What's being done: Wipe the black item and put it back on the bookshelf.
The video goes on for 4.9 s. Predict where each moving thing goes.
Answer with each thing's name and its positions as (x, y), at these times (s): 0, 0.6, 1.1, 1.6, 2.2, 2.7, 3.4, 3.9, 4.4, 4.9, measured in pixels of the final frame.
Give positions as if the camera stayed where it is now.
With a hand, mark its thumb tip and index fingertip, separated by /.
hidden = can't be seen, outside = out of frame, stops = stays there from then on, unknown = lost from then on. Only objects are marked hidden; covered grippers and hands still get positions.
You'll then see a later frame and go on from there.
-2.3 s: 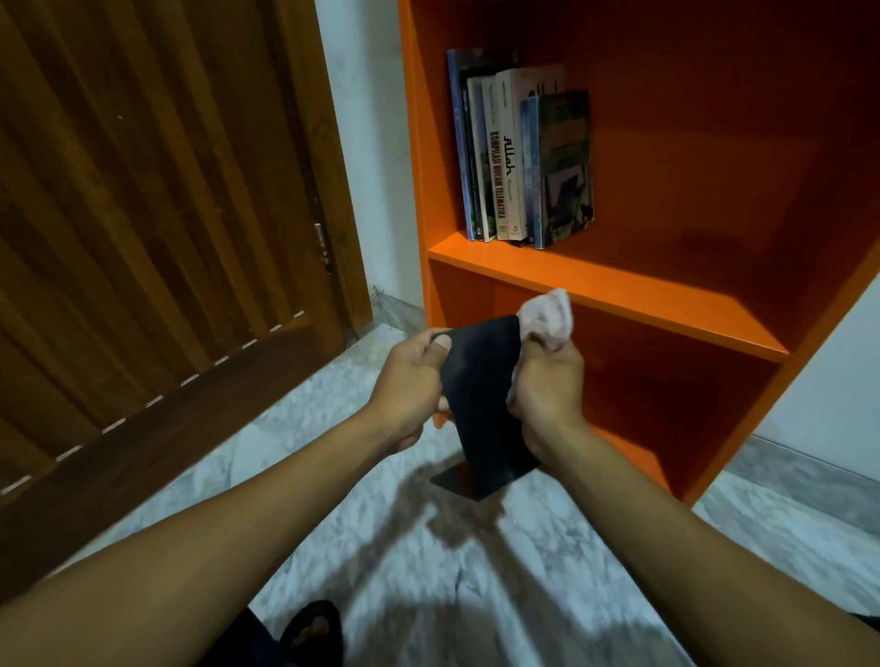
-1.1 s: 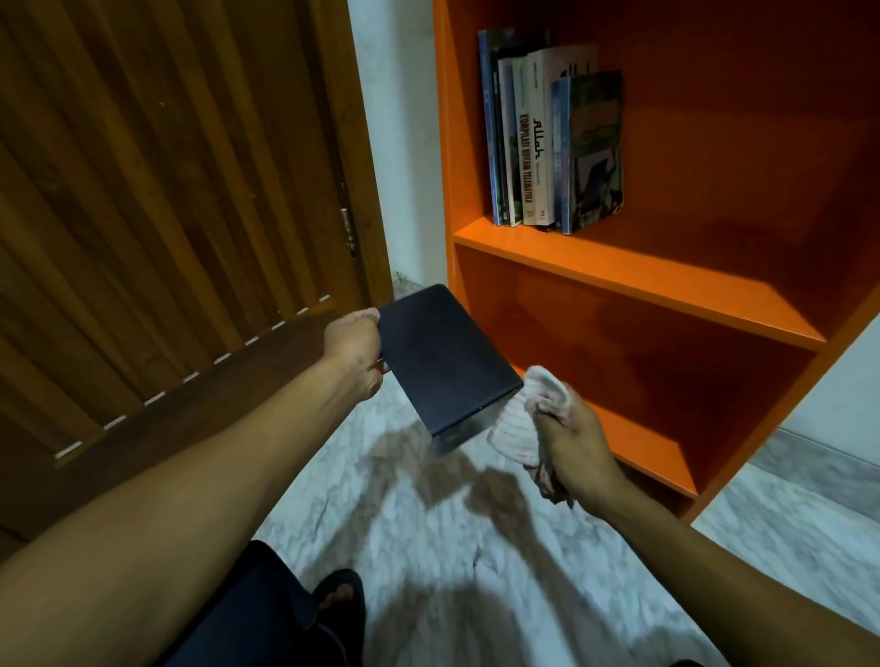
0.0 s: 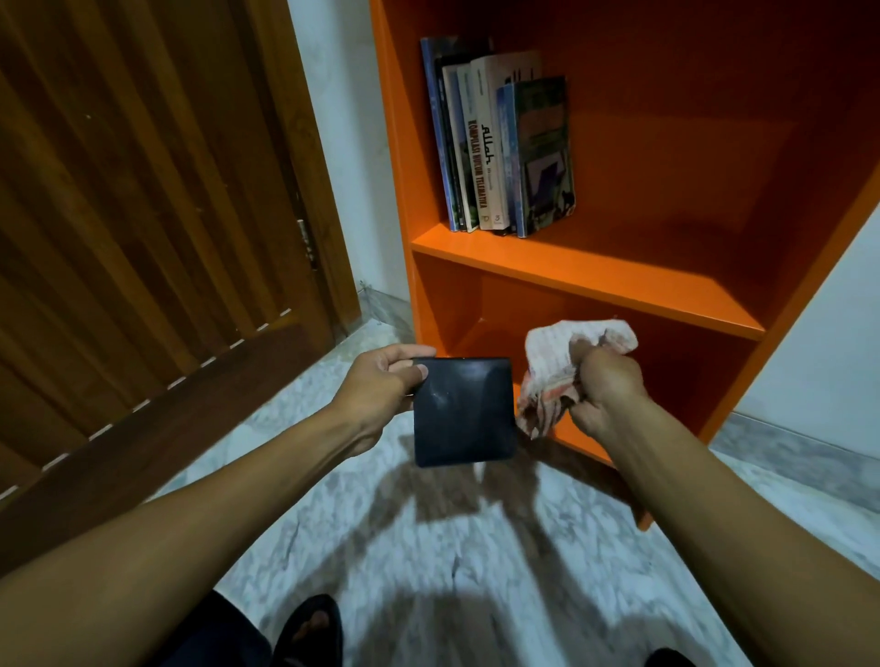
black metal bookend: (463, 408) (491, 359) (432, 374) (426, 365) (437, 409) (453, 420) (485, 296) (605, 198) (645, 196) (593, 205)
pale pink checked rag: (561, 363) (469, 400) (524, 360) (471, 413) (520, 565) (489, 597) hidden hidden hidden hidden
bunch of books: (498, 144) (498, 144) (498, 144) (498, 144) (498, 144) (498, 144) (498, 144) (498, 144) (498, 144) (491, 106)
left hand: (420, 369)/(432, 357) (431, 337)/(449, 344) (385, 334)/(395, 323) (387, 340)/(394, 323) (399, 358)/(412, 350) (420, 363)/(435, 357) (458, 373)/(499, 354) (552, 286)/(574, 282) (499, 200)/(453, 134) (545, 134)/(440, 118)
right hand: (571, 347)/(566, 341) (446, 420)/(424, 383) (540, 355)/(535, 320) (452, 435)/(447, 403) (516, 544)/(509, 540) (507, 619)/(513, 616) (532, 246)/(531, 267) (613, 126)/(615, 125) (680, 161)/(664, 156) (601, 194)/(638, 150)

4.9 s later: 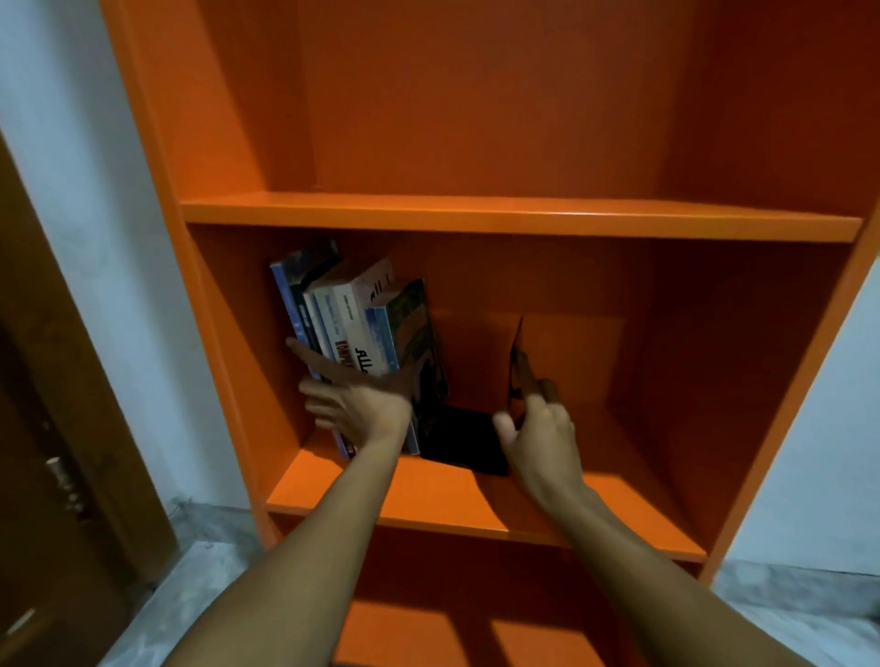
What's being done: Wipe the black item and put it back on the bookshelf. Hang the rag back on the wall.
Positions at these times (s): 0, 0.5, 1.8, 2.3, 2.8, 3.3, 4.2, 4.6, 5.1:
black metal bookend: (495, 426) (440, 367) (401, 364) (399, 359) (395, 382) (395, 382) (395, 382) (395, 382) hidden
pale pink checked rag: hidden hidden hidden hidden outside outside (742, 637) hidden hidden
bunch of books: (364, 344) (355, 341) (337, 344) (337, 339) (325, 379) (325, 379) (325, 379) (325, 379) hidden
left hand: (424, 351)/(290, 343) (409, 349)/(282, 313) (364, 400)/(316, 349) (369, 414)/(319, 350) (331, 622)/(360, 589) outside (642, 609)/(655, 556) outside unknown
right hand: (500, 412)/(522, 362) (427, 418)/(450, 381) (392, 415)/(401, 380) (398, 414)/(398, 403) outside outside (705, 622)/(726, 629) outside unknown

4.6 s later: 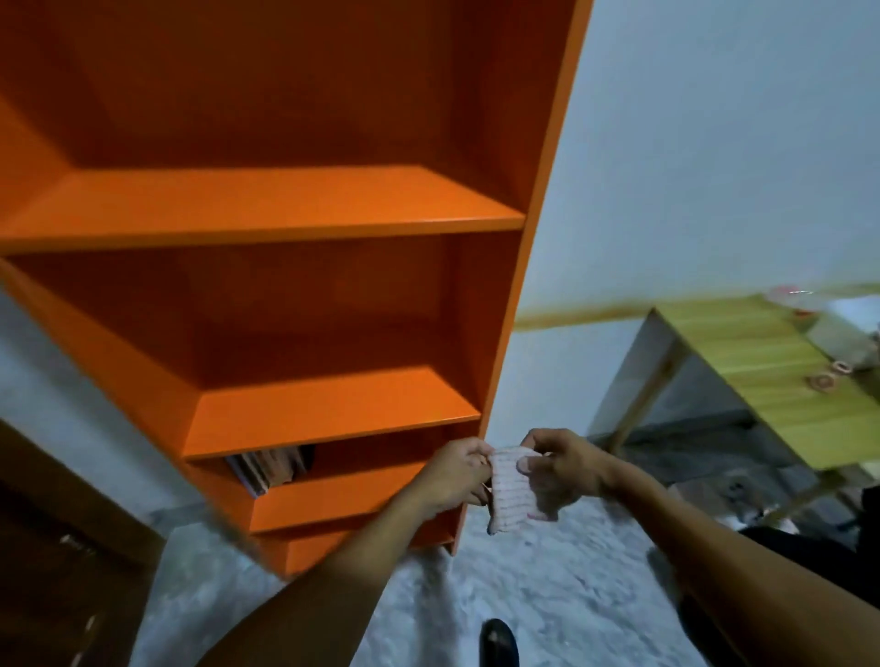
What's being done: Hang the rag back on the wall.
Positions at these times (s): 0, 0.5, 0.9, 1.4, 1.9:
pale pink checked rag: (518, 488) (679, 361) (798, 91) outside outside
left hand: (494, 471)/(498, 468) (653, 297)/(644, 311) (721, 86)/(722, 86) outside outside
right hand: (524, 462)/(526, 465) (678, 323)/(679, 335) (788, 48)/(783, 62) outside outside

